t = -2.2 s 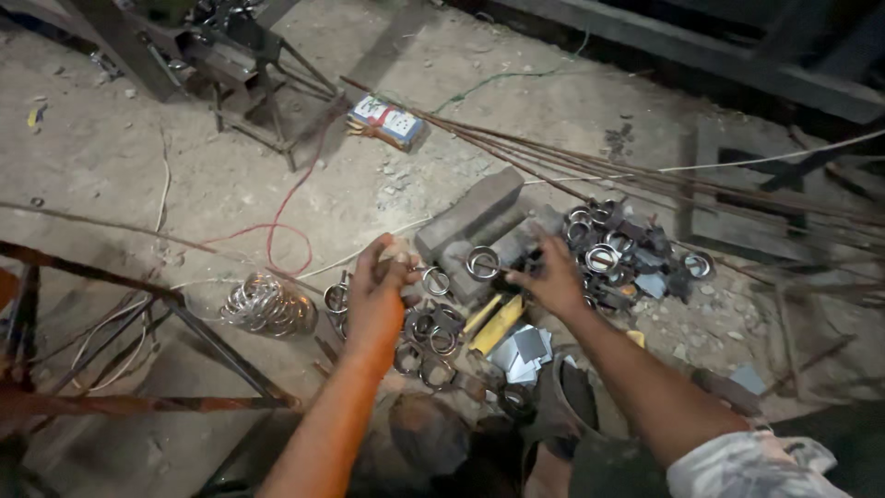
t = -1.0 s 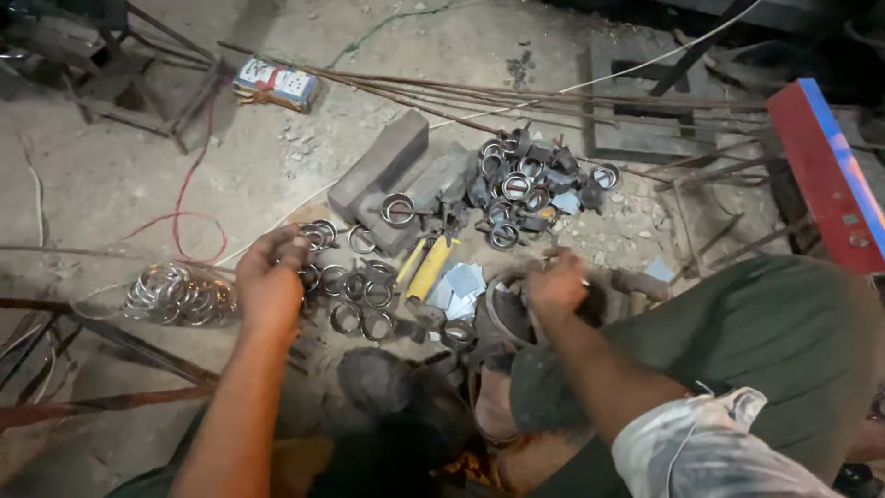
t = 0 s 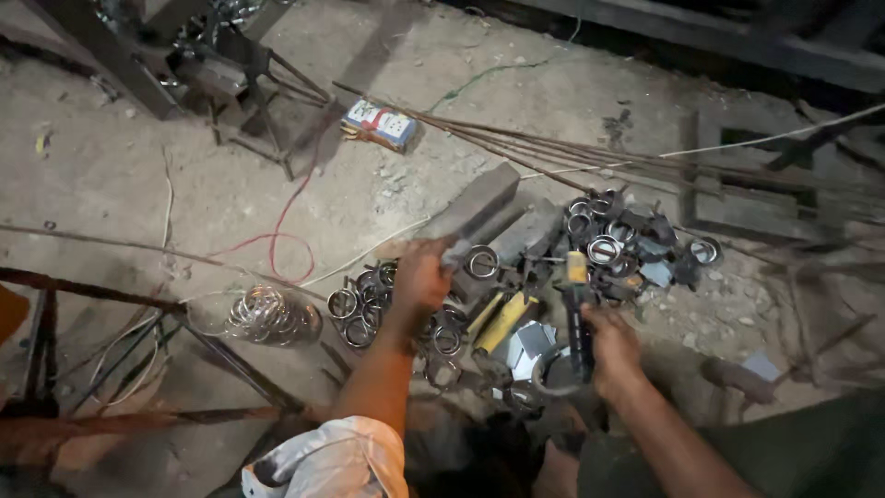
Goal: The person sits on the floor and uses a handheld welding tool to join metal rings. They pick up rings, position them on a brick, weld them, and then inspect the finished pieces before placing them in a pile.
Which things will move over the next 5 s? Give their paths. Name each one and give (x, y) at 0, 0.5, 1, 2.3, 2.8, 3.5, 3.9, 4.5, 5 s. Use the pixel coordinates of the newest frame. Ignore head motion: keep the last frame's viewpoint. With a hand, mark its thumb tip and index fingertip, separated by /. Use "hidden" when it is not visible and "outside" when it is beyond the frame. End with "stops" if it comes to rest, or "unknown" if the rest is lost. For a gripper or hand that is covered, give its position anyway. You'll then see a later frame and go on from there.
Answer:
yellow and black electrode holder: (578, 307) (572, 290) (561, 290) (531, 291) (540, 291) (531, 297) (530, 298) (549, 284) (536, 288)
left hand: (453, 266)/(455, 235) (463, 261)/(466, 231) (461, 258)/(466, 230) (487, 280)/(483, 264) (484, 282)/(478, 267) (484, 278)/(487, 259) (487, 280)/(487, 254) (486, 281)/(482, 250) (481, 273)/(477, 250)
right hand: (588, 310)/(587, 310) (567, 300)/(566, 288) (546, 311)/(562, 284) (512, 308)/(534, 283) (521, 313)/(527, 300) (509, 310)/(519, 290) (508, 311)/(520, 295) (525, 298)/(543, 281) (516, 307)/(533, 284)

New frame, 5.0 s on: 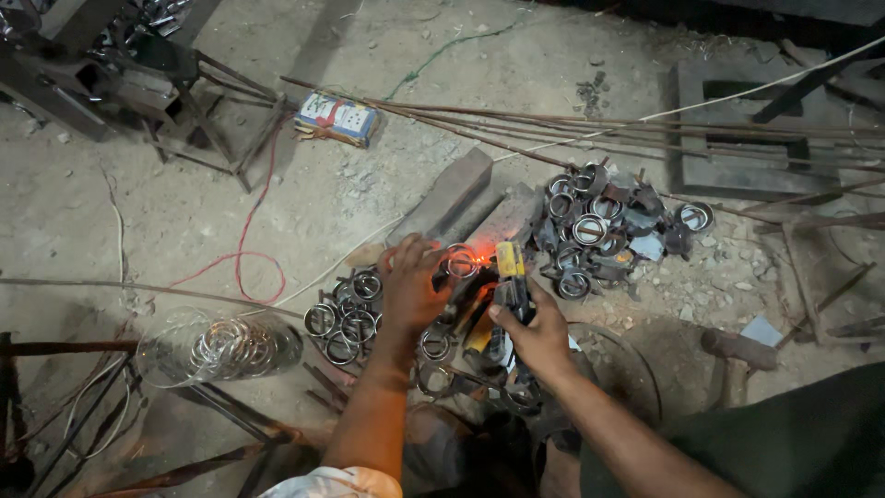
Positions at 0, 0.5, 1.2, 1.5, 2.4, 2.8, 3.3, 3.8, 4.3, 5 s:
yellow and black electrode holder: (513, 286) (509, 294) (548, 260) (546, 259) (547, 261) (545, 261) (540, 262) (534, 269) (511, 280) (505, 280)
left hand: (454, 277)/(447, 253) (451, 270)/(449, 253) (475, 276)/(446, 225) (459, 276)/(447, 225) (420, 255)/(421, 237) (424, 274)/(437, 269) (453, 270)/(448, 270) (440, 265)/(458, 206) (455, 282)/(433, 218) (458, 280)/(437, 217)
right hand: (495, 310)/(510, 281) (491, 314)/(501, 291) (524, 276)/(540, 261) (525, 277)/(541, 262) (525, 276)/(544, 258) (523, 277)/(544, 257) (518, 279)/(541, 257) (513, 288)/(541, 260) (492, 301)/(511, 272) (487, 300)/(501, 271)

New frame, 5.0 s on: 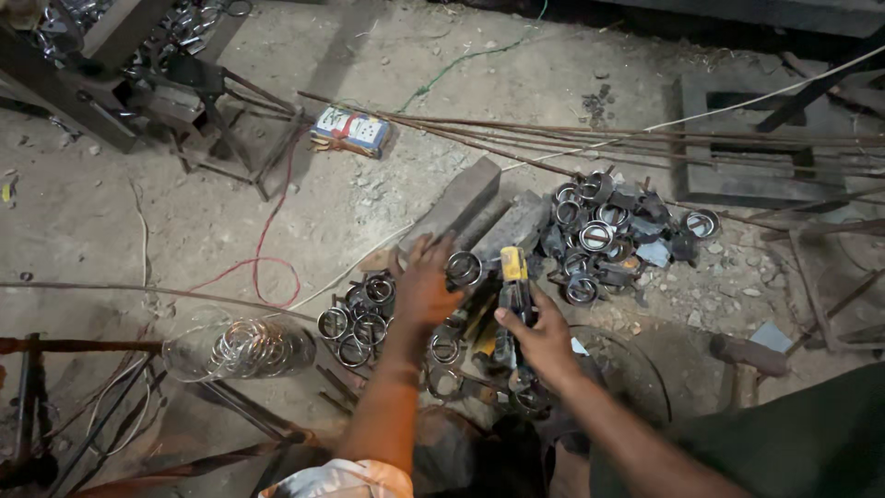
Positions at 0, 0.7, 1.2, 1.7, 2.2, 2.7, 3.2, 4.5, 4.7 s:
yellow and black electrode holder: (516, 292) (526, 285) (510, 295) (509, 297) (534, 275) (516, 290) (507, 290) (606, 329) (610, 321)
left hand: (469, 291)/(449, 229) (470, 290)/(449, 230) (462, 291)/(449, 232) (468, 283)/(448, 232) (463, 273)/(439, 225) (455, 272)/(438, 231) (447, 272)/(434, 231) (449, 277)/(443, 262) (456, 296)/(451, 276)
right hand: (498, 311)/(512, 283) (505, 304)/(521, 279) (491, 315)/(512, 284) (489, 324)/(504, 296) (513, 302)/(546, 262) (495, 315)/(521, 277) (491, 318)/(519, 278) (590, 322)/(592, 319) (590, 314)/(594, 314)

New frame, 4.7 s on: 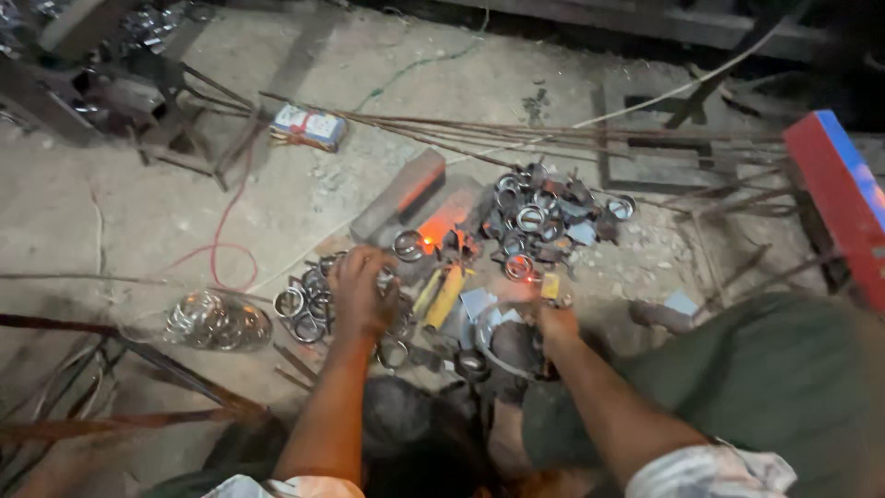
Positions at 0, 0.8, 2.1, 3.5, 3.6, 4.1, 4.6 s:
yellow and black electrode holder: (550, 311) hidden hidden (545, 333) stops
steel ring with crossbar: (408, 245) (408, 245) (377, 263) hidden hidden hidden hidden
wide dark metal sleeve ring: hidden hidden hidden hidden hidden (411, 376) (410, 341)
left hand: (398, 283)/(392, 264) (416, 290)/(393, 288) (174, 338)/(165, 304) (153, 331)/(170, 301) (163, 324)/(173, 301) (168, 317)/(159, 314) (163, 317)/(155, 318)
right hand: (534, 306)/(538, 306) (510, 281)/(529, 252) (396, 281)/(389, 266) (423, 288)/(443, 292) (422, 298)/(425, 288) (417, 390)/(410, 363) (412, 348)/(410, 326)

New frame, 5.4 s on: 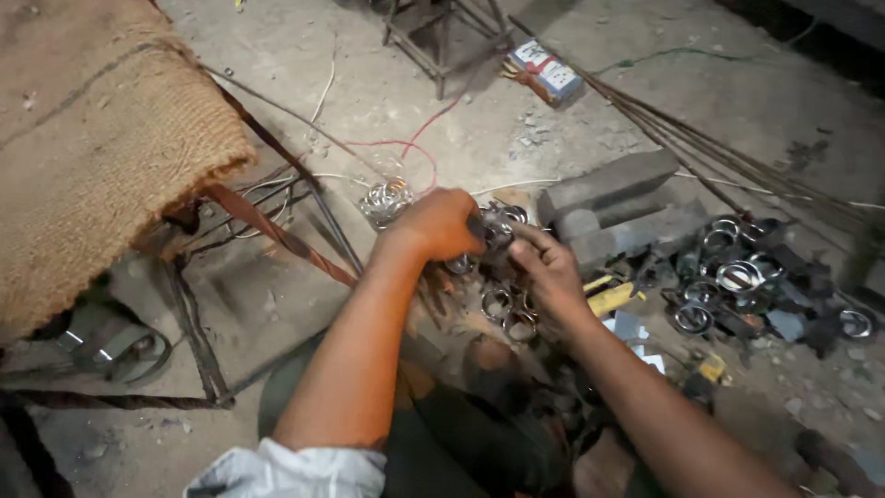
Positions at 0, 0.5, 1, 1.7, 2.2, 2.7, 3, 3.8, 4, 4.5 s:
wide dark metal sleeve ring: (499, 237) (450, 169) (447, 167) (494, 202) (581, 219) (589, 234) stops
thin shiny steel ring: (485, 227) (447, 164) (445, 161) (490, 200) (579, 216) (587, 231) stops
short rusty metal rod: (434, 296) (441, 273) (446, 277) (629, 274) (675, 276) (650, 286) (639, 290) (650, 274) (657, 277) (653, 281)
left hand: (478, 250)/(471, 227) (449, 181)/(426, 173) (448, 181)/(426, 170) (488, 203)/(472, 179) (568, 216)/(571, 213) (574, 227)/(583, 225) (575, 224)/(585, 215) (571, 229)/(581, 227) (570, 231)/(580, 228) (576, 224)/(583, 215)
right hand: (518, 249)/(510, 235) (448, 308)/(446, 289) (435, 312)/(444, 288) (631, 302)/(621, 282) (675, 336)/(660, 307) (645, 340)/(631, 317) (642, 343)/(621, 322) (650, 324)/(641, 306) (655, 324)/(654, 302) (660, 325)/(647, 311)

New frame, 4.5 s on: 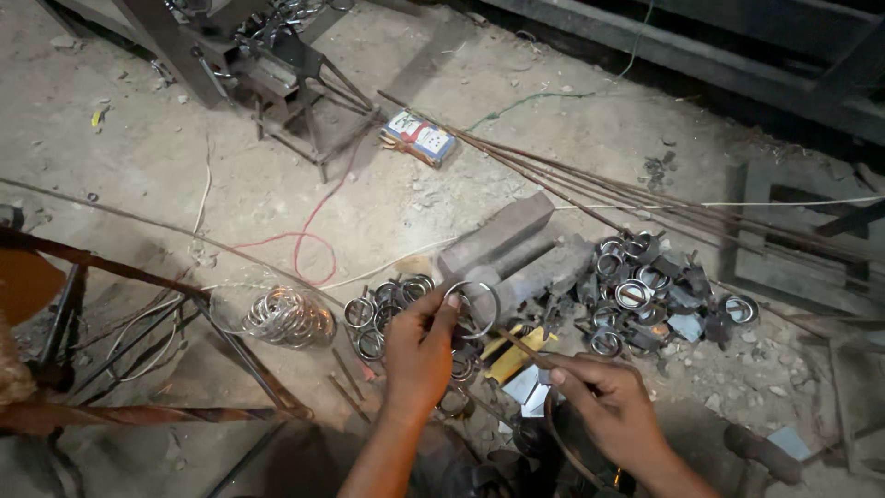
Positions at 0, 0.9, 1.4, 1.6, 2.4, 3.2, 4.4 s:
wide dark metal sleeve ring: (473, 311) (473, 310) (485, 306) (485, 305) (485, 339) (465, 339) (471, 339)
thin shiny steel ring: (472, 308) (473, 308) (485, 303) (485, 302) (485, 339) (467, 339) (472, 339)
short rusty metal rod: (526, 349) (530, 347) (544, 339) (544, 343) (524, 378) (499, 385) (506, 388)
left hand: (454, 301)/(462, 287) (460, 301)/(470, 318) (473, 299)/(477, 283) (474, 296)/(480, 286) (428, 304)/(492, 290) (417, 294)/(473, 303) (423, 295)/(475, 307)
right hand: (556, 375)/(544, 361) (557, 377)/(550, 353) (565, 366)/(563, 344) (569, 372)/(573, 350) (545, 397)/(520, 386) (525, 405)/(496, 410) (533, 406)/(511, 419)

